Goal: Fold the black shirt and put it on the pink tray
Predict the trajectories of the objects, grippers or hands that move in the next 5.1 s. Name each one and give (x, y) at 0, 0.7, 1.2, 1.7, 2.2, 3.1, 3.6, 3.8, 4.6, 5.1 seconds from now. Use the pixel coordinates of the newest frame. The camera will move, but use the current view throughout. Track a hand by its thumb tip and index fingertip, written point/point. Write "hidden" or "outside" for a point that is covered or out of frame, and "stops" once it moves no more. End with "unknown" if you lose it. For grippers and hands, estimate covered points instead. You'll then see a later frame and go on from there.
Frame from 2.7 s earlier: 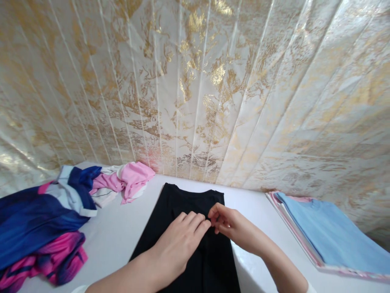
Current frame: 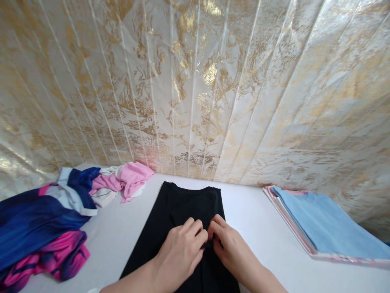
black shirt: (186, 243) (186, 236) (185, 239) (185, 239) (184, 235) (185, 235) (179, 243) (180, 241) stops
left hand: (199, 246)/(204, 245) (200, 276)/(210, 250) (169, 215)/(179, 215) (168, 213)/(179, 210) (193, 261)/(210, 243) (219, 265)/(223, 228) (161, 208)/(174, 203) (154, 230)/(165, 229) (148, 276)/(167, 259) (149, 276)/(168, 253)
right hand: (221, 241)/(209, 241) (217, 235)/(204, 214) (206, 248)/(201, 219) (201, 257)/(197, 223) (205, 213)/(205, 196) (222, 190)/(211, 185) (189, 234)/(180, 233) (177, 257)/(176, 248) (176, 244)/(171, 244) (177, 239)/(165, 245)

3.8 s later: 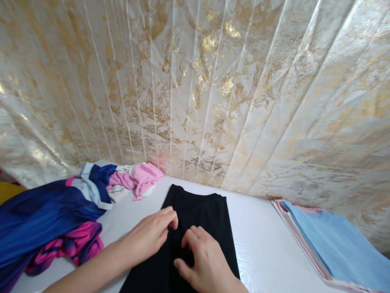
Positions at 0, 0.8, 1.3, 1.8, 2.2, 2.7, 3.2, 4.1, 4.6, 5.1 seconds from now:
left hand: (163, 230)/(174, 230) (156, 274)/(174, 260) (158, 274)/(176, 254) (159, 272)/(178, 251) (161, 274)/(178, 254) (182, 227)/(179, 204) (192, 220)/(192, 199) (203, 242)/(207, 216) (178, 184)/(175, 181) (178, 181)/(177, 184)
right hand: (183, 260)/(183, 250) (183, 246)/(178, 246) (185, 242)/(173, 246) (185, 204)/(179, 199) (172, 212)/(175, 195) (191, 204)/(188, 189) (206, 211)/(210, 196) (217, 207)/(217, 194) (219, 192)/(220, 197) (223, 195)/(219, 193)

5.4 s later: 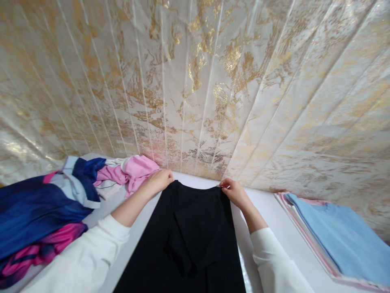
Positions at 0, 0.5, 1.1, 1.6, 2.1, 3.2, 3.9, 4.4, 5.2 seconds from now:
black shirt: (189, 239) (191, 239) (190, 239) (190, 239) (190, 239) (186, 255) (186, 255) (188, 250) (188, 250)
left hand: (173, 178)/(173, 180) (177, 178)/(177, 179) (180, 186)/(184, 179) (180, 256)/(192, 225) (171, 282)/(189, 258) (176, 260)/(184, 264) outside/(184, 274) outside/(187, 278) (192, 238)/(195, 213)
right hand: (225, 189)/(220, 186) (227, 191)/(221, 188) (220, 196)/(215, 184) (193, 240)/(198, 212) (195, 246)/(194, 221) (196, 267)/(187, 271) (200, 280)/(183, 276) (213, 257)/(198, 245) (208, 229)/(211, 210)

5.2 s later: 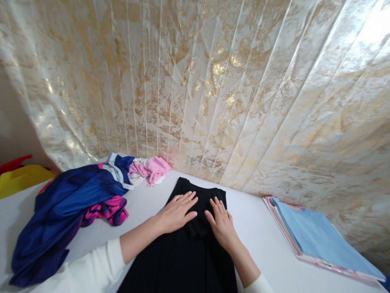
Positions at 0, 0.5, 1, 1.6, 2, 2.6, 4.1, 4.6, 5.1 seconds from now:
black shirt: (190, 234) (190, 234) (195, 229) (194, 228) (193, 225) (193, 223) (192, 221) (193, 222) (192, 225)
left hand: (196, 215)/(199, 200) (189, 191)/(193, 183) (185, 179)/(184, 181) (184, 177)/(183, 180) (188, 180)/(190, 181) (199, 191)/(199, 193) (190, 188)/(189, 179) (202, 197)/(209, 187) (219, 224)/(224, 207)
right hand: (208, 213)/(210, 201) (218, 198)/(216, 190) (221, 191)/(221, 194) (220, 189)/(221, 193) (217, 188)/(215, 189) (210, 194)/(208, 192) (185, 206)/(190, 192) (229, 193)/(221, 190) (225, 189)/(223, 192)

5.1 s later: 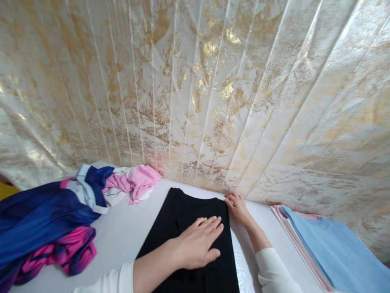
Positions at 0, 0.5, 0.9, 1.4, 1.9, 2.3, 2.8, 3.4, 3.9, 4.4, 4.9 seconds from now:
black shirt: (188, 249) (189, 250) (189, 249) (186, 255) (186, 256) (187, 257) (187, 257) (187, 253) stops
left hand: (221, 255)/(226, 227) (221, 253)/(225, 225) (213, 240)/(212, 216) (180, 217)/(182, 215) (174, 222)/(184, 221) (178, 234)/(186, 233) (181, 225)/(184, 232) (191, 239)/(199, 229) (203, 274)/(201, 229) (198, 270)/(194, 223) (200, 259)/(200, 223)
right hand: (225, 199)/(224, 203) (226, 199)/(221, 198) (215, 208)/(208, 202) (213, 241)/(204, 219) (209, 250)/(204, 225) (212, 250)/(204, 225) (211, 254)/(203, 226) (202, 270)/(196, 235) (216, 228)/(213, 207) (194, 241)/(195, 218) (201, 232)/(206, 213)

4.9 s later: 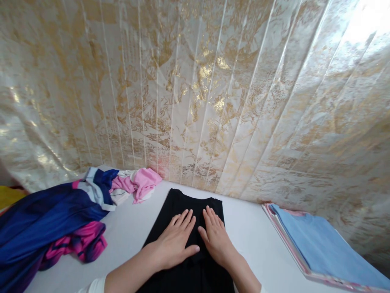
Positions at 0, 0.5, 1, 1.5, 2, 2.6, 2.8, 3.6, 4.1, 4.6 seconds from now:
left hand: (198, 248)/(198, 219) (186, 215)/(184, 199) (185, 212)/(180, 194) (173, 198)/(177, 186) (169, 204)/(173, 204) (172, 199)/(174, 202) (170, 199)/(172, 202) (131, 166)/(125, 154) (188, 214)/(193, 202) (213, 246)/(220, 226)

